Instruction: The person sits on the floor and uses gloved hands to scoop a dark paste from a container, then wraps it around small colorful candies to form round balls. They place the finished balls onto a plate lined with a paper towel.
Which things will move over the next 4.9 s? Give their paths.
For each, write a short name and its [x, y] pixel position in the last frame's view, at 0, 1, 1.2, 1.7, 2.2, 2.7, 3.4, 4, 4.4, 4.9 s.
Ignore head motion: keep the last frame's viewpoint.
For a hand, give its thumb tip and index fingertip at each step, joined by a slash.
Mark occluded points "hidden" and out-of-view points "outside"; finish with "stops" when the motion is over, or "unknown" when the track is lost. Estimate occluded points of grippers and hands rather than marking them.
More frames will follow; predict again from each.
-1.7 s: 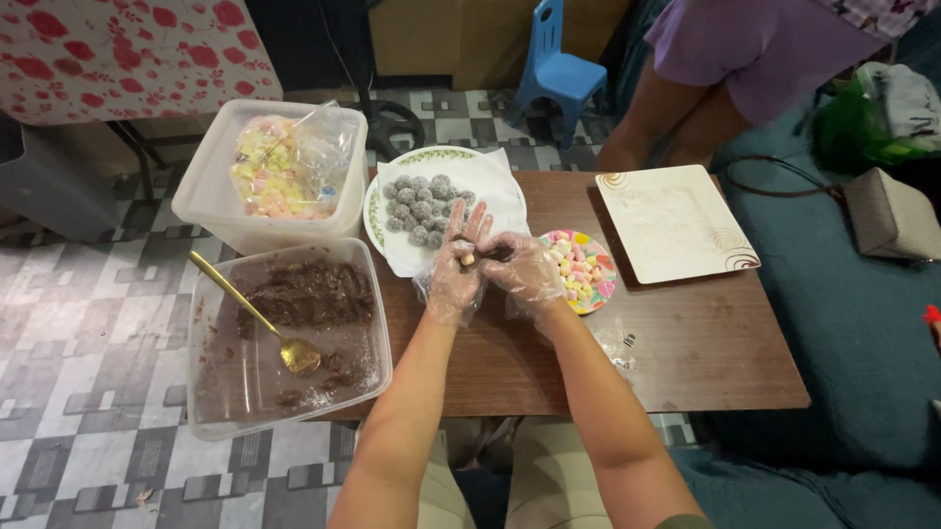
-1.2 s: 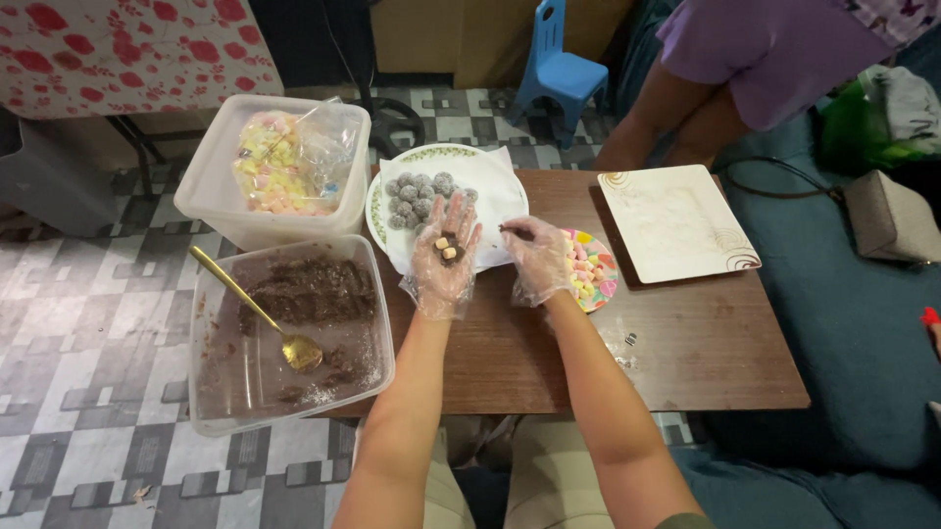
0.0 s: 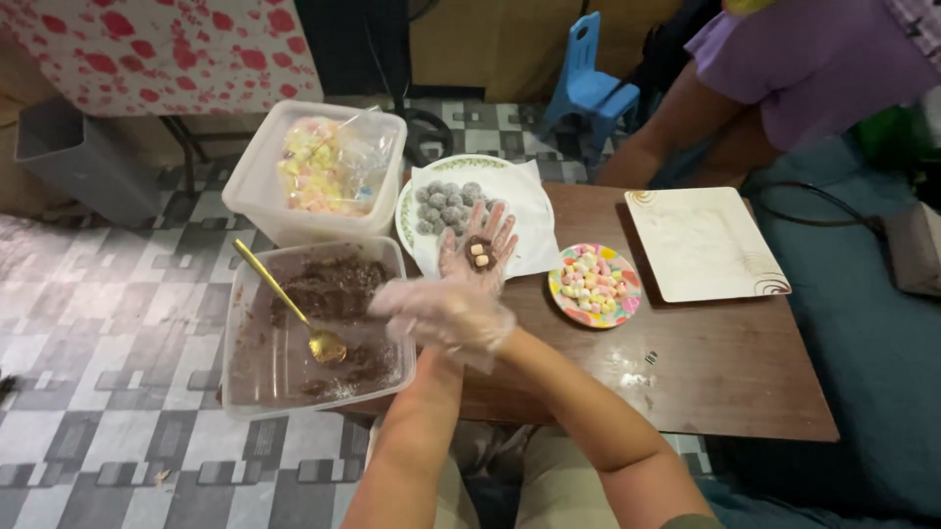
dark paste ball with marshmallow filling: [479, 254] [493, 264] stops
left hand: [449, 229]/[477, 201] [461, 232]/[502, 210] [460, 233]/[502, 210] [462, 234]/[499, 213] [469, 234]/[497, 214] [472, 231]/[498, 210] [468, 232]/[493, 212] [466, 234]/[494, 212] [469, 236]/[494, 214] [468, 238]/[486, 219]
right hand: [400, 320]/[381, 305] [490, 265]/[489, 253] [494, 263]/[491, 255] [495, 269]/[492, 256] [495, 271]/[492, 262] [496, 267]/[495, 236] [491, 272]/[485, 260] [491, 262]/[485, 251] [495, 273]/[484, 252] [493, 272]/[480, 248]

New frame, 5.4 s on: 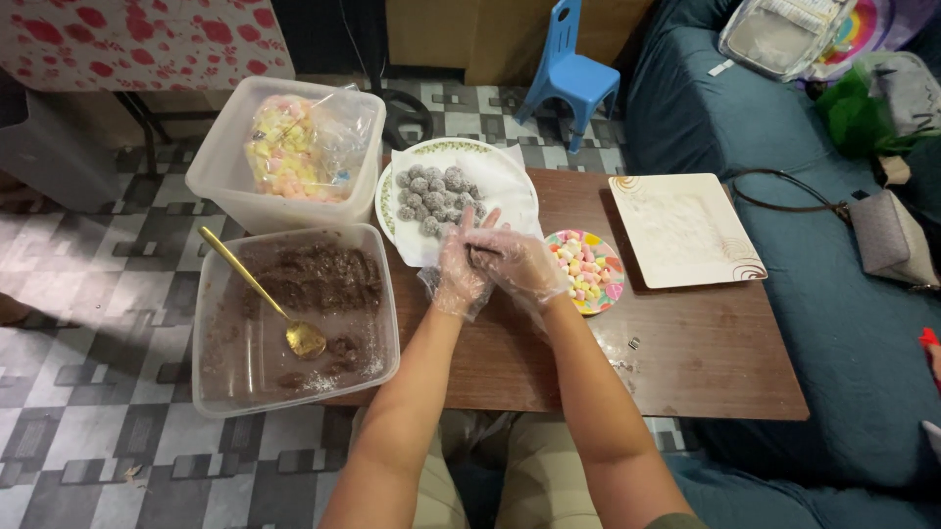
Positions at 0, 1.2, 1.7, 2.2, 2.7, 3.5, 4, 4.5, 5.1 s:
dark paste ball with marshmallow filling: [478, 256] [474, 257] [477, 256] [479, 259] [471, 262] [512, 228] [510, 220] [509, 231] [503, 226]
left hand: [453, 224]/[469, 204] [450, 225]/[466, 207] [454, 224]/[471, 203] [453, 228]/[473, 205] [425, 223]/[448, 199] [441, 210]/[453, 187] [510, 220]/[511, 196] [514, 237]/[505, 214] [496, 230]/[499, 210]
right hand: [474, 259]/[462, 237] [476, 263]/[471, 253] [482, 248]/[474, 237] [471, 267]/[465, 248] [472, 266]/[460, 249] [507, 240]/[509, 207] [520, 220]/[517, 202] [509, 217]/[501, 217] [496, 229]/[501, 211]

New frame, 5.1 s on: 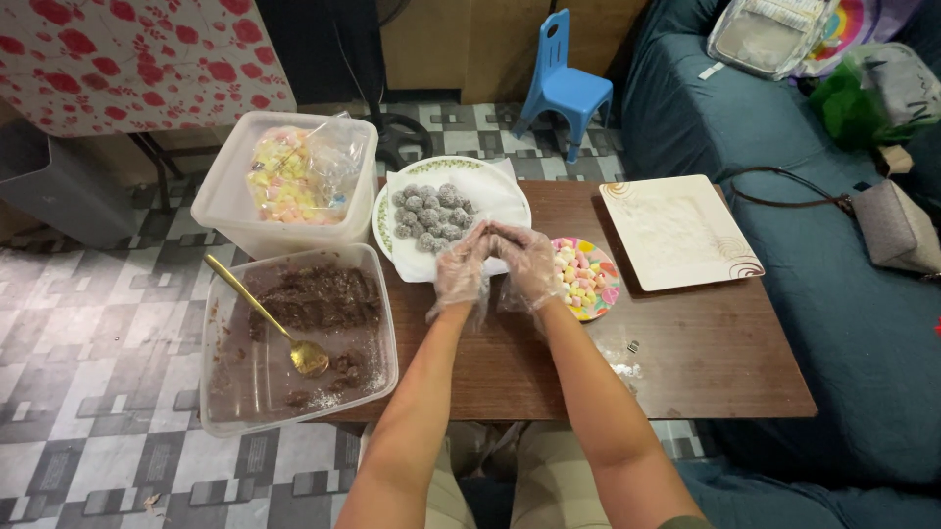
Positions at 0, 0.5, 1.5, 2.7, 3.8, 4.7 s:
dark paste ball with marshmallow filling: [490, 238] [487, 242] [478, 250] [467, 245] [489, 250] [487, 246]
left hand: [483, 242]/[485, 223] [489, 227]/[498, 219] [481, 244]/[493, 233] [454, 227]/[462, 211] [480, 226]/[498, 220] [500, 245]/[501, 217]
right hand: [482, 241]/[485, 224] [490, 234]/[488, 232] [472, 262]/[475, 229] [473, 256]/[457, 233] [481, 252]/[484, 227] [474, 249]/[472, 227]

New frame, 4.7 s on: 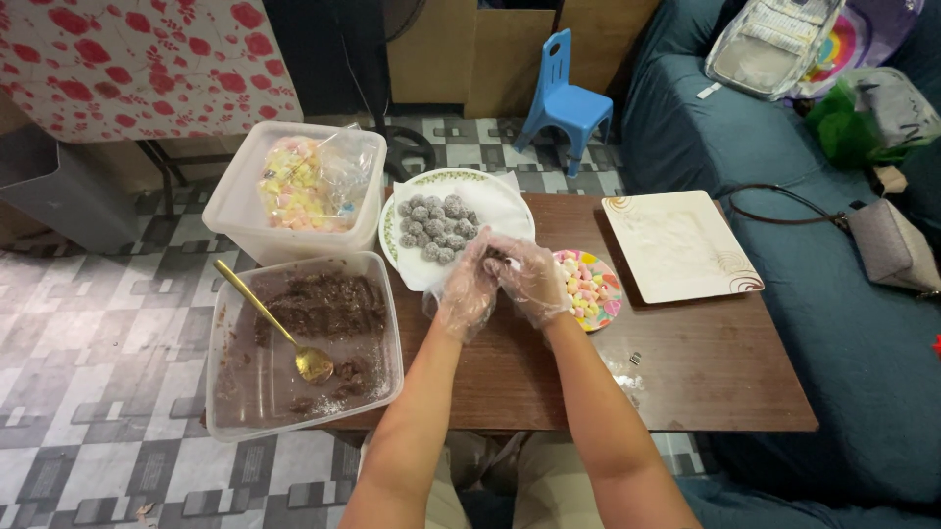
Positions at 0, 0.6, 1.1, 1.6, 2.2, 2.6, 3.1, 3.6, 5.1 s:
dark paste ball with marshmallow filling: [493, 257] [477, 255] [471, 257] [479, 259] [484, 261] [485, 259] [476, 260] [470, 258] [482, 257]
left hand: [505, 257]/[506, 229] [472, 242]/[473, 228] [458, 240]/[461, 226] [477, 241]/[497, 231] [475, 242]/[489, 232] [479, 237]/[494, 231] [475, 241]/[487, 231] [466, 244]/[485, 229] [474, 245]/[479, 234]
right hand: [480, 260]/[478, 239] [475, 266]/[468, 242] [471, 271]/[467, 242] [471, 273]/[476, 233] [473, 272]/[472, 241] [470, 271]/[469, 245] [482, 260]/[476, 241] [471, 271]/[461, 250] [482, 257]/[477, 238]

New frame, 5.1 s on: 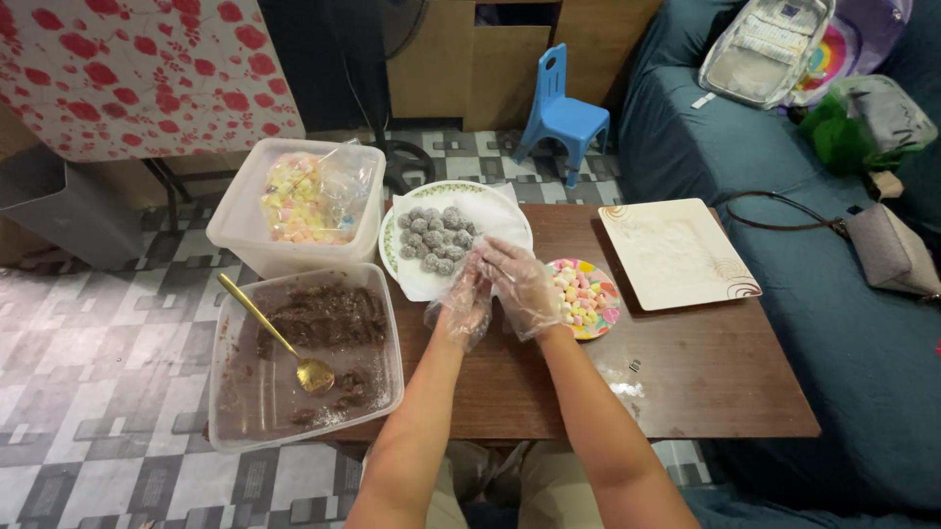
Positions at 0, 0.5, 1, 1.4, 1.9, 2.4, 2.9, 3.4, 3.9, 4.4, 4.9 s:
dark paste ball with marshmallow filling: [482, 266] [489, 270] [498, 269] [492, 268] [502, 249] [501, 259] [491, 255] [483, 258] stops
left hand: [474, 254]/[479, 243] [474, 254]/[482, 249] [497, 257]/[503, 249] [498, 267]/[497, 254] [485, 259]/[484, 246] [483, 253]/[479, 251] [484, 255]/[479, 243] [478, 249]/[476, 242] [496, 270]/[494, 242] [486, 258]/[488, 247] [491, 254]/[484, 240]
right hand: [481, 265]/[476, 247] [480, 285]/[476, 250] [480, 283]/[481, 255] [477, 276]/[481, 250] [490, 258]/[496, 232] [484, 275]/[490, 243] [494, 257]/[491, 237] [488, 266]/[483, 243] [479, 273]/[485, 237] [489, 271]/[481, 242] [470, 268]/[471, 245]

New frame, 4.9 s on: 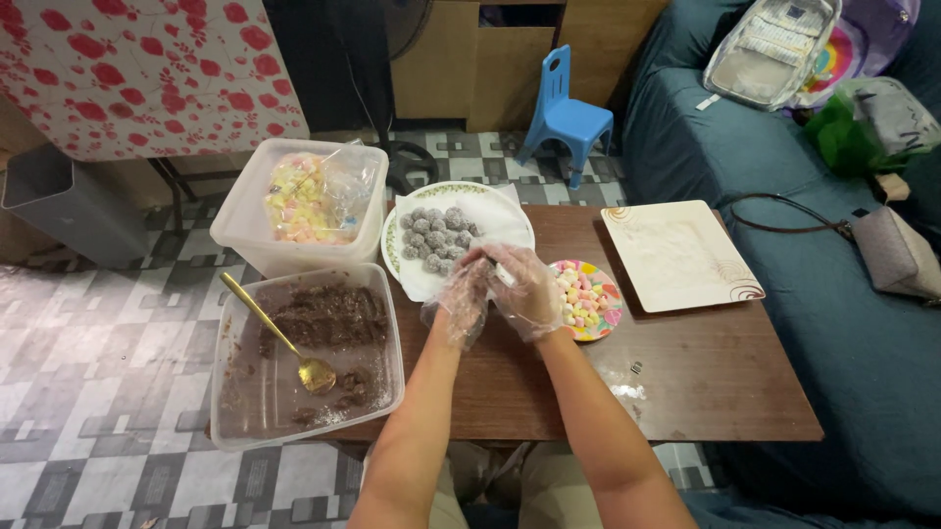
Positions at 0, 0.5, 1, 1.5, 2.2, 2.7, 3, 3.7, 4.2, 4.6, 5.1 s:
left hand: [493, 255]/[486, 241] [486, 255]/[488, 244] [483, 251]/[484, 240] [479, 255]/[480, 238] [480, 245]/[491, 247] [471, 255]/[489, 247] [475, 247]/[499, 255] [484, 260]/[493, 256] [488, 256]/[492, 239] [484, 260]/[489, 250] [493, 266]/[496, 254]

